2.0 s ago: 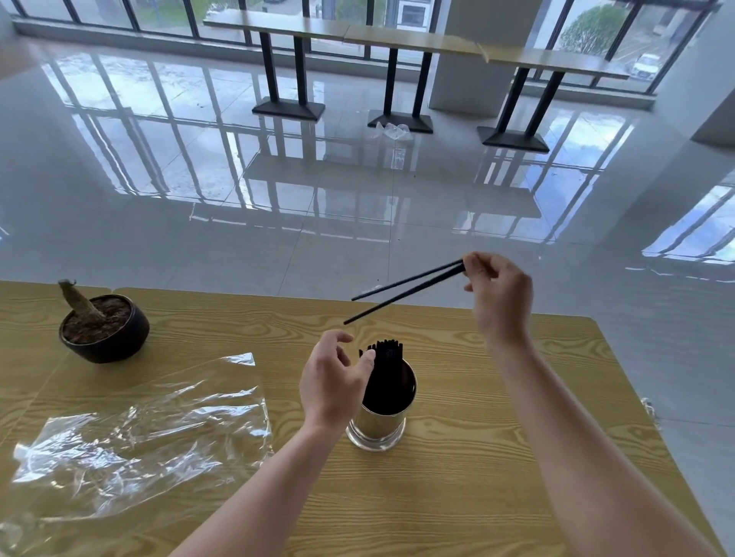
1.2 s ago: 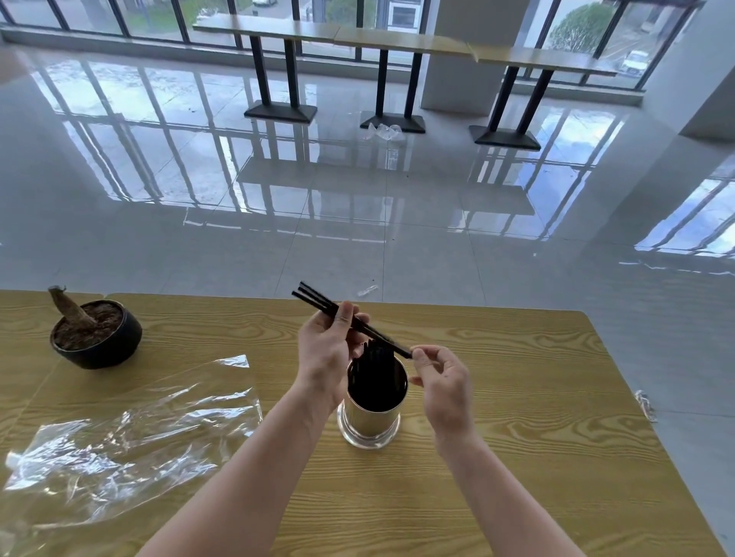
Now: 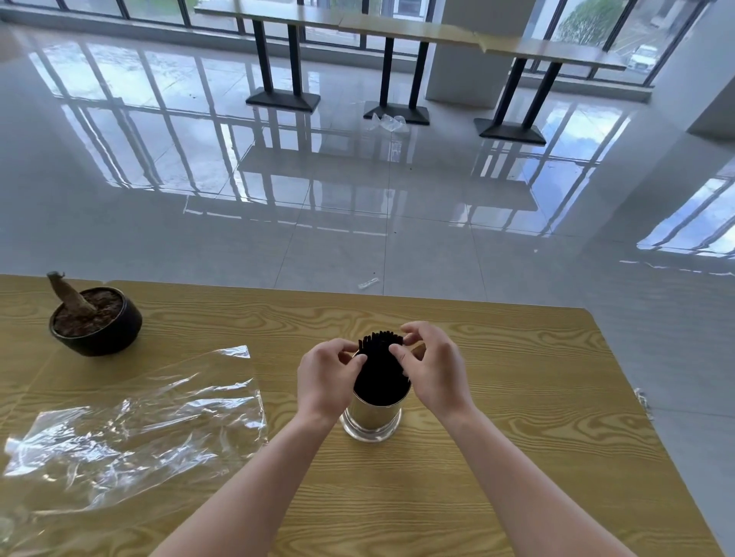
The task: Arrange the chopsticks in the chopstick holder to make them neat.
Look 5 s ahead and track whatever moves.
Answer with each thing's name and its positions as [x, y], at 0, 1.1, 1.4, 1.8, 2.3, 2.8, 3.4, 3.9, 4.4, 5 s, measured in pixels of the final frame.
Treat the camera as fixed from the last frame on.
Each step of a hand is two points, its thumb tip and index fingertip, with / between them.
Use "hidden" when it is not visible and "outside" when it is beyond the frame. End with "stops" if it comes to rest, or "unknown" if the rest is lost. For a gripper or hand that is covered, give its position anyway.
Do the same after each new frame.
single black chopstick: hidden hidden [371, 331] [402, 261] [354, 318] hidden hidden hidden hidden hidden
small bunch of black chopsticks: hidden hidden hidden hidden hidden hidden [394, 335] [394, 326] [412, 294] [400, 309]
left hand: [364, 354]/[359, 346] [364, 351]/[361, 347] [364, 351]/[362, 346] [365, 347]/[360, 339] [356, 324]/[358, 328] [374, 360]/[368, 374] [379, 356]/[360, 361] [364, 360]/[356, 353] [356, 364]/[341, 341] [394, 274]/[420, 281]
right hand: [392, 348]/[401, 331] [366, 327]/[369, 331] [367, 307]/[371, 311] [458, 234]/[460, 230] [407, 346]/[407, 337] [389, 331]/[389, 330] [394, 313]/[393, 315] [400, 293]/[400, 293] [438, 244]/[436, 243] [478, 295]/[477, 290]

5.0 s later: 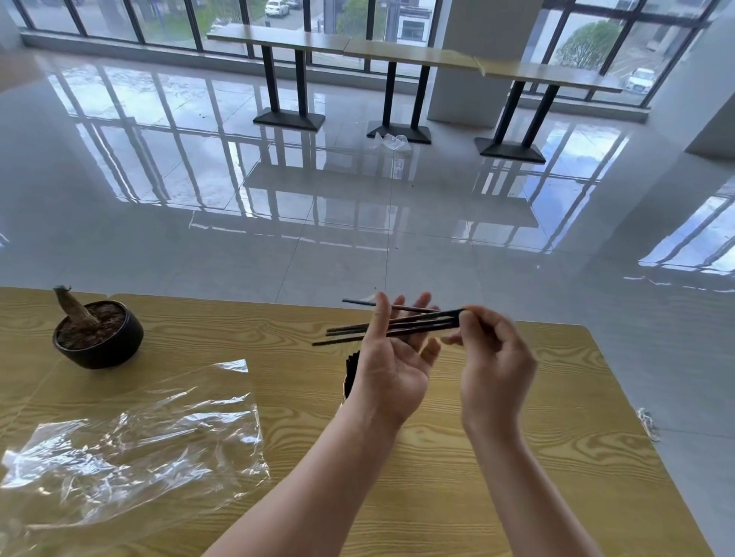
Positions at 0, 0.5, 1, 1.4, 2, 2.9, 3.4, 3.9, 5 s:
small bunch of black chopsticks: [393, 325] [379, 320] [400, 342] [404, 344] hidden hidden hidden hidden hidden
large bundle of black chopsticks: [351, 370] [351, 370] [351, 370] [351, 370] [373, 373] stops
left hand: [387, 291]/[413, 298] [407, 315]/[402, 351] [418, 370]/[412, 353] [354, 371]/[336, 348] [363, 370]/[364, 360] [370, 373]/[363, 370] [363, 369]/[362, 368] [362, 363]/[362, 367] [355, 365]/[353, 362]
right hand: [468, 312]/[466, 307] [417, 325]/[421, 300] [399, 313]/[403, 310] [390, 346]/[395, 345] [380, 365]/[386, 333] [390, 365]/[394, 340] [381, 363]/[381, 376] [383, 360]/[379, 363] [389, 362]/[390, 367]

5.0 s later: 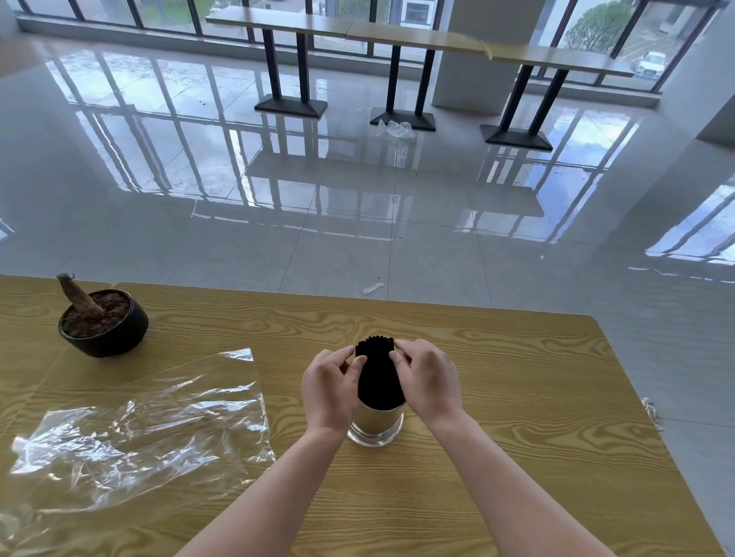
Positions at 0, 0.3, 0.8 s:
left hand: [362, 354]/[360, 351] [362, 354]/[362, 353] [342, 360]/[333, 334]
right hand: [396, 350]/[397, 356] [396, 348]/[397, 358] [389, 342]/[394, 324]

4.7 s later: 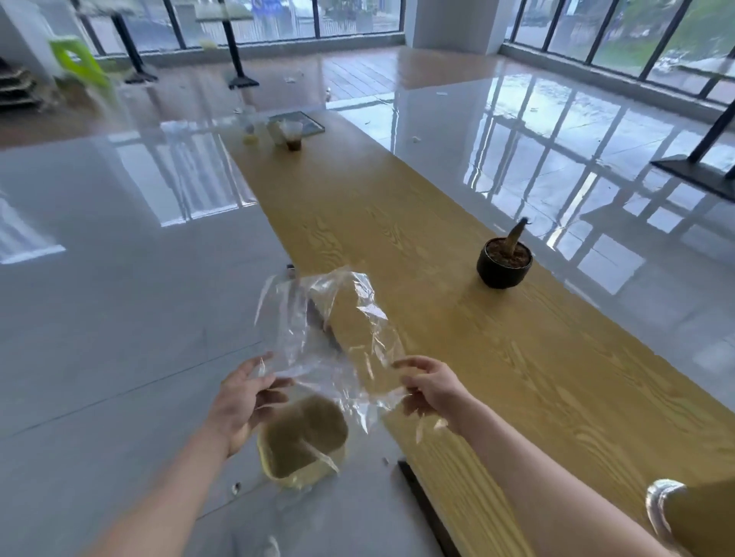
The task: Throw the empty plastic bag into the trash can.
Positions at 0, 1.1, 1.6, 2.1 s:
clear plastic bag: [333, 345] [277, 426] [297, 423] [297, 434]
left hand: [268, 379]/[277, 354] [242, 423]/[239, 401] [262, 428]/[261, 426] [264, 441]/[268, 441]
right hand: [405, 385]/[393, 371] [323, 390]/[321, 384] [334, 405]/[329, 402] [318, 414]/[312, 415]

